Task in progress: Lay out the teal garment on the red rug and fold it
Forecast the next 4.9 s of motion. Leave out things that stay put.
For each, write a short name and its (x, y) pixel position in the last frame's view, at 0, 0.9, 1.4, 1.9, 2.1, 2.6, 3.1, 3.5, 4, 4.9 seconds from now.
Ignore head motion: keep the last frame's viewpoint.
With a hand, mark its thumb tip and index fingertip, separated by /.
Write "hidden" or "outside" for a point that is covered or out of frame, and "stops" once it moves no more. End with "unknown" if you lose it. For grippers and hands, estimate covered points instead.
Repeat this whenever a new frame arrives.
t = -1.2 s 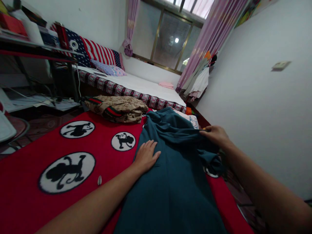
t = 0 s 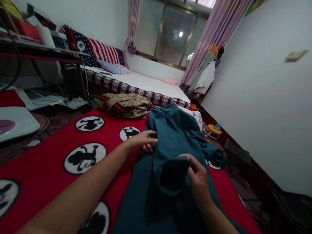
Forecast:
teal coat: (170, 157) (171, 159) (169, 153) (166, 151) (166, 150) (168, 148) (167, 148) (167, 151) (168, 154) (173, 159)
left hand: (158, 141)/(157, 135) (163, 143)/(164, 144) (147, 138)/(150, 132) (144, 134)/(146, 130) (145, 134)/(146, 130) (146, 135)/(149, 132) (142, 133)/(145, 131) (142, 132)/(145, 131) (149, 129)/(152, 128) (175, 156)/(176, 146)
right hand: (182, 164)/(179, 163) (179, 158)/(174, 160) (157, 146)/(155, 145) (165, 130)/(163, 126) (170, 131)/(168, 127) (158, 120)/(155, 117) (155, 118)/(155, 113) (159, 126)/(157, 125) (165, 193)/(167, 159) (191, 169)/(189, 164)

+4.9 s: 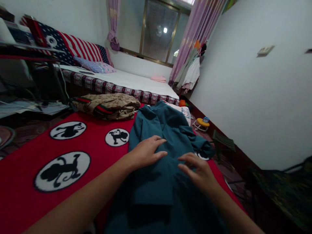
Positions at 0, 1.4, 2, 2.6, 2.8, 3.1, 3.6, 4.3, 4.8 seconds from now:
teal coat: (163, 157) (163, 169) (162, 165) (162, 167) (163, 167) (161, 162) (158, 161) (150, 159) (151, 149)
left hand: (165, 155)/(165, 144) (158, 152)/(162, 151) (175, 149)/(189, 147) (175, 144)/(181, 146) (174, 147)/(181, 149) (158, 136)/(165, 124) (149, 102)/(152, 100) (166, 152)/(166, 140) (166, 152)/(166, 141)
right hand: (181, 165)/(178, 161) (218, 193)/(208, 182) outside/(225, 213) (239, 230)/(233, 201) (213, 212)/(210, 183) (212, 209)/(201, 203) (199, 227)/(186, 198) (165, 179)/(162, 178) (179, 123)/(178, 112)

